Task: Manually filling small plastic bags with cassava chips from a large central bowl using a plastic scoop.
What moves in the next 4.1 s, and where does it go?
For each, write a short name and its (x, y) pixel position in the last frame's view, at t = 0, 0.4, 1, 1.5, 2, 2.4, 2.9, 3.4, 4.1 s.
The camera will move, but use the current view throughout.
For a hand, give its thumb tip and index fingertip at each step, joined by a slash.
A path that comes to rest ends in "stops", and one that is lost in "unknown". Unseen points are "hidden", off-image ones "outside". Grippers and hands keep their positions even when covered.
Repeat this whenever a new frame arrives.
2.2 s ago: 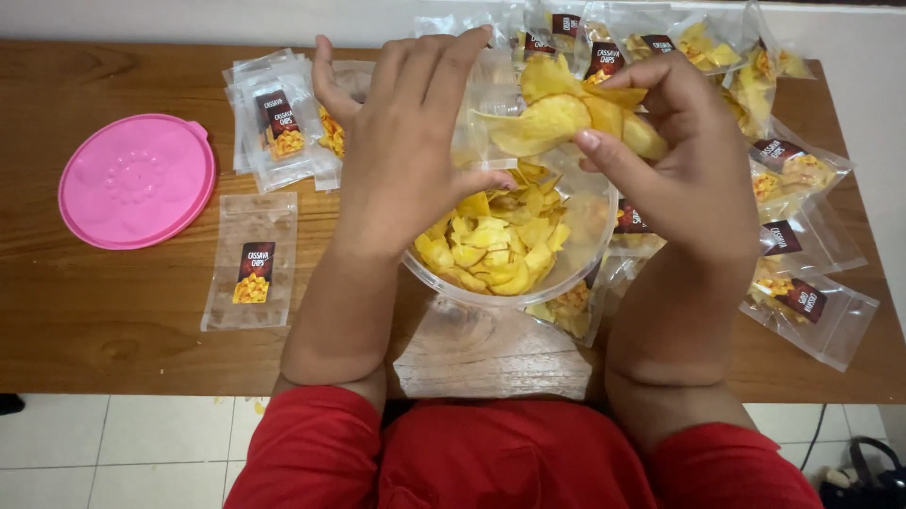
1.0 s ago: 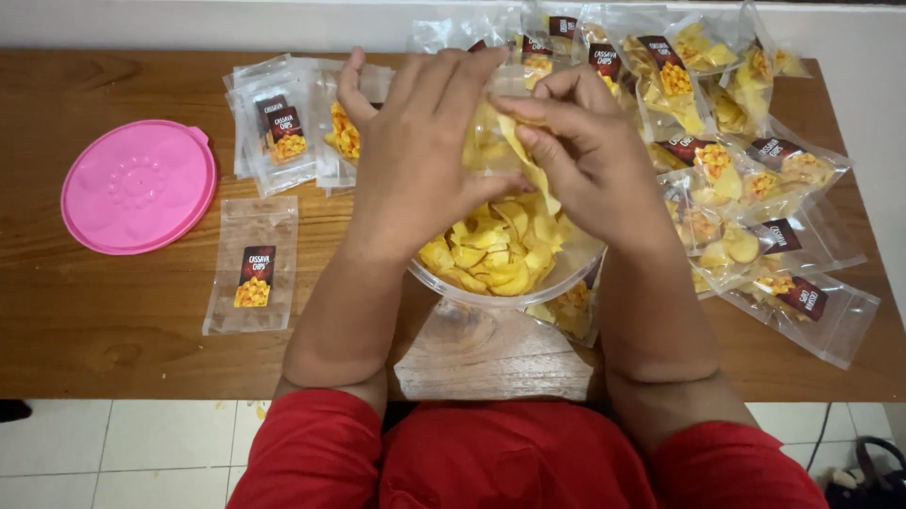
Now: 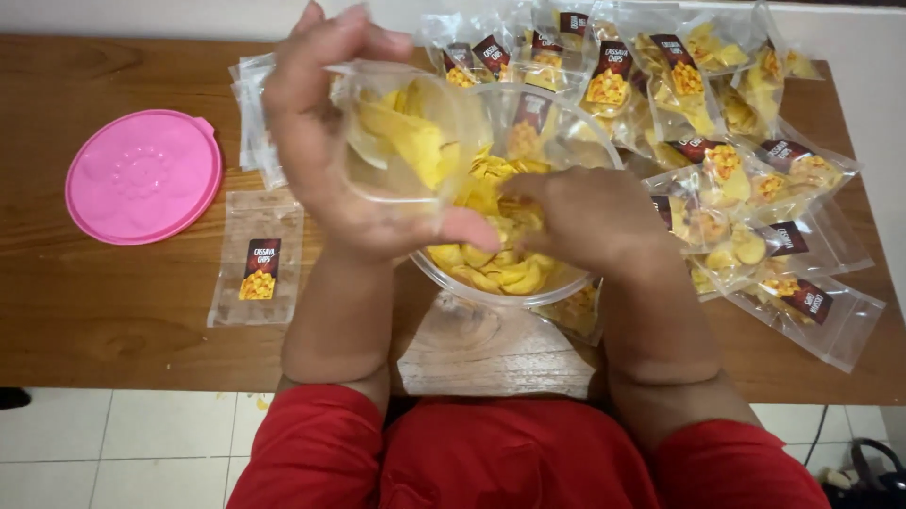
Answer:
clear cassava chips pouch: (403, 134) (473, 148) (507, 169) (260, 124) (378, 139) (389, 144) (473, 128) (489, 131) (489, 131)
handful of yellow cassava chips: (403, 134) (470, 152) (507, 172) (330, 131) (373, 139) (375, 147) (462, 154) hidden hidden
few yellow cassava chips: hidden hidden hidden hidden hidden hidden (635, 137) (550, 119) (619, 127)
left hand: (489, 249)/(347, 31) (552, 253)/(473, 42) (568, 280)/(536, 68) (201, 239)/(123, 6) (469, 236)/(348, 38) (480, 246)/(367, 45) (546, 219)/(495, 48) (562, 221)/(518, 35) (558, 214)/(516, 43)
right hand: (509, 237)/(505, 184) (527, 200)/(527, 196) (585, 261)/(577, 195) (530, 229)/(530, 164) (556, 209)/(533, 189) (540, 218)/(516, 213) (628, 133)/(643, 116) (579, 134)/(580, 160) (633, 119)/(689, 124)

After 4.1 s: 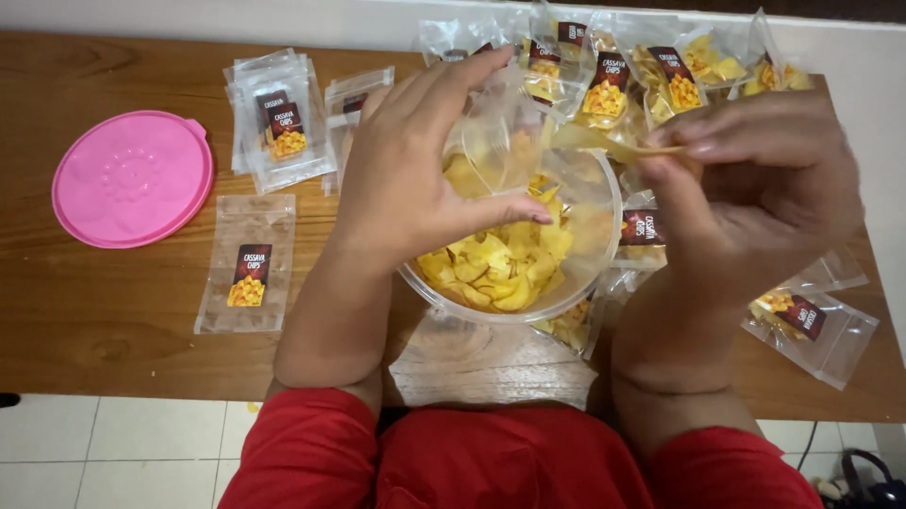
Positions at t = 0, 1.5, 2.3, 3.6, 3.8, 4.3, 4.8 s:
clear cassava chips pouch: (484, 144) (380, 122) (501, 134) (516, 187) (518, 185) (530, 201) (532, 176)
few yellow cassava chips: (616, 144) (379, 147) hidden hidden hidden hidden hidden
left hand: (553, 229)/(513, 57) (406, 222)/(365, 25) (538, 200)/(478, 31) (516, 144)/(515, 124) (521, 150)/(525, 141) (518, 152)/(515, 145) (518, 146)/(514, 137)
right hand: (630, 137)/(686, 144) (493, 236)/(483, 219) (496, 215)/(518, 98) (557, 135)/(574, 112) (541, 148)/(553, 150) (560, 158)/(593, 163) (549, 153)/(568, 154)

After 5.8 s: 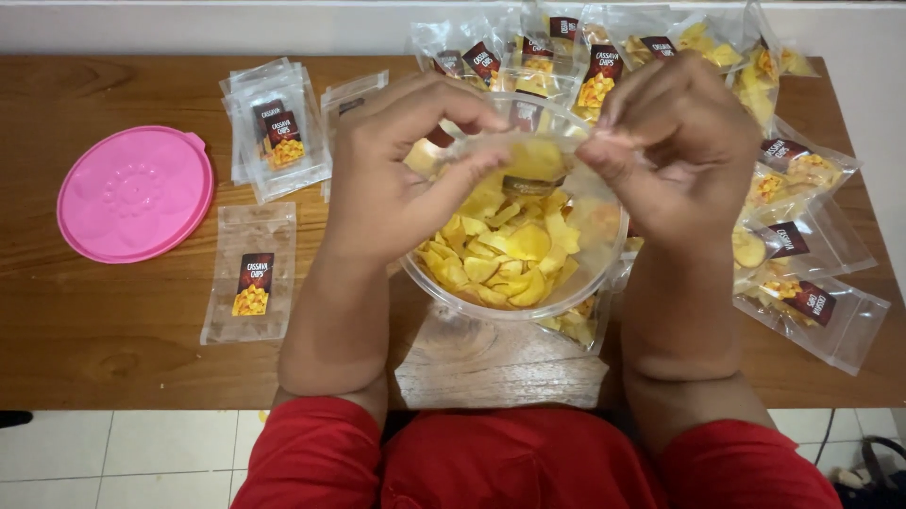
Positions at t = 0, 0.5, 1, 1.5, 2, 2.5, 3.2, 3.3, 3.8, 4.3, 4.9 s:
clear cassava chips pouch: (534, 175) (529, 201) (535, 104) (589, 79) (559, 145) stops
clear cassava chips pouch: (282, 130) (282, 130) (282, 130) (282, 130) (274, 124) (276, 112) (543, 77) (523, 65) (529, 87) (471, 103) (449, 101)
left hand: (508, 138)/(500, 139) (527, 146)/(526, 146) (395, 61)/(377, 6) (338, 114)/(303, 97) (330, 148)/(288, 121) (272, 113)/(272, 94) (532, 152)/(529, 134) (539, 169)/(519, 122) (535, 174)/(522, 130) (544, 182)/(519, 173) (527, 152)/(512, 166)
right hand: (582, 138)/(620, 152) (545, 146)/(558, 146) (536, 153)/(561, 122) (646, 103)/(666, 42) (611, 150)/(629, 158) (596, 173)/(590, 130) (622, 79)/(629, 60) (623, 85)/(629, 59) (537, 252)/(513, 134) (535, 212)/(530, 124) (542, 182)/(525, 124)

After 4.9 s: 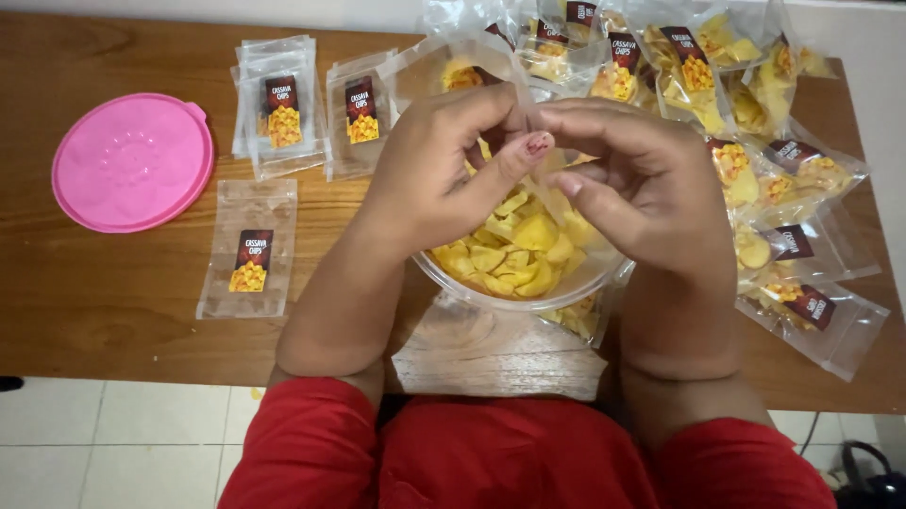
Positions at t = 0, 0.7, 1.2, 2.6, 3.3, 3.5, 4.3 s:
clear cassava chips pouch: (467, 82) (475, 67) (568, 117) hidden hidden hidden hidden
left hand: (542, 141)/(525, 155) (515, 142)/(491, 176) (438, 107)/outside (489, 178)/(403, 24) (495, 182)/(400, 9) (478, 183)/outside (448, 198)/outside
right hand: (554, 174)/(541, 112) (585, 109)/(547, 131) (583, 193)/(617, 89) (521, 254)/(529, 258) (524, 249)/(524, 205) (481, 201)/(449, 165) (459, 184)/(462, 176)

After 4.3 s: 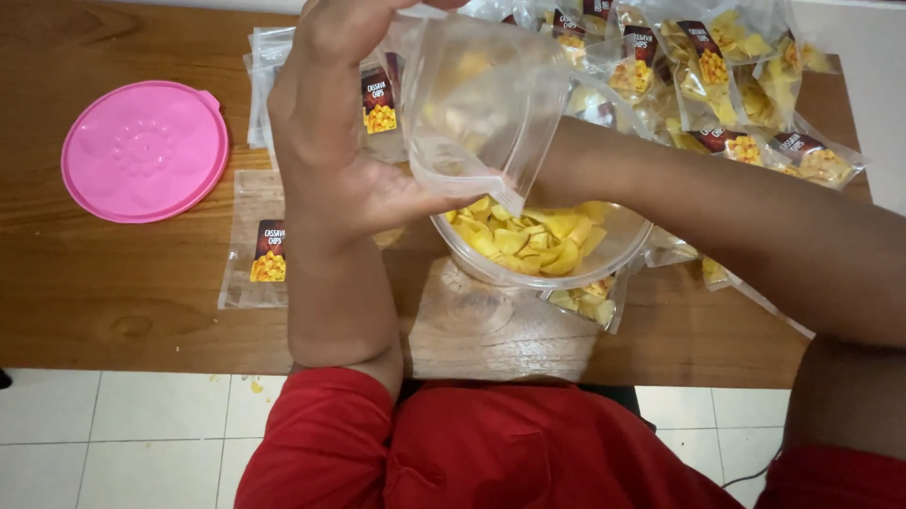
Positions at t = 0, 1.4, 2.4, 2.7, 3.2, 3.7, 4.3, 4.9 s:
clear cassava chips pouch: (481, 110) (446, 80) (476, 106) (485, 112) (487, 110) (498, 108) (412, 47) (346, 82)
few yellow cassava chips: hidden (588, 115) (597, 72) (597, 100) (611, 80) (589, 71) (422, 55) (378, 122)
left hand: (509, 193)/outside (502, 148)/outside (553, 145)/(503, 9) (570, 162)/(519, 20) (566, 156)/(521, 15) (576, 159)/(542, 9) (463, 68)/outside (386, 146)/outside
right hand: (486, 179)/(487, 171) (563, 142)/(566, 94) (592, 54)/(593, 30) (580, 88)/(598, 70) (620, 71)/(606, 5) (590, 59)/(633, 14) (631, 38)/(637, 35) (547, 195)/(509, 149)

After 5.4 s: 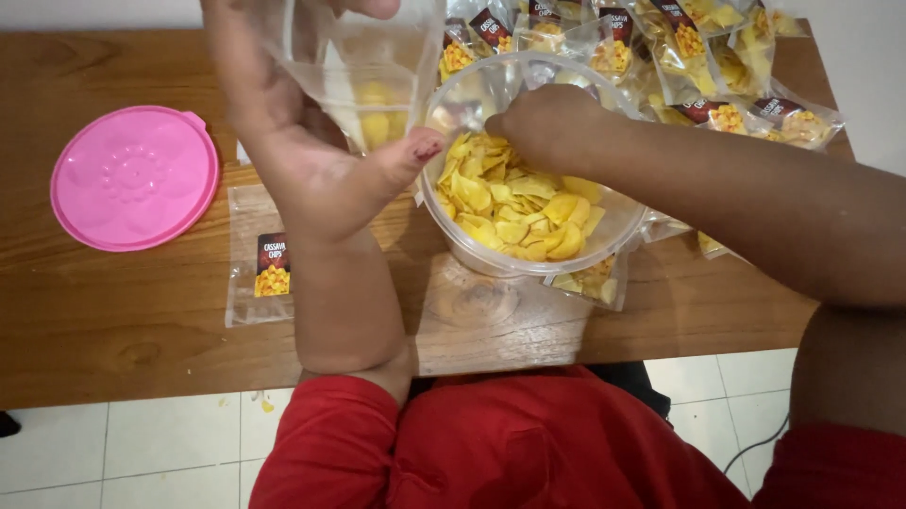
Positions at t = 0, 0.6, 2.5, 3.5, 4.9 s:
clear cassava chips pouch: (365, 78) (457, 84) (294, 84) (359, 73) (493, 92)
handful of yellow cassava chips: hidden (576, 120) (292, 66) (352, 76) hidden
handful of yellow cassava chips: hidden hidden (482, 184) (518, 136) (569, 44)
left hand: (428, 134)/outside (495, 137)/(442, 2) (314, 49)/outside (448, 85)/(332, 24) (552, 123)/(512, 20)
right hand: (543, 145)/(509, 136) (601, 132)/(600, 101) (493, 215)/(452, 166) (515, 160)/(506, 123) (568, 56)/(590, 44)

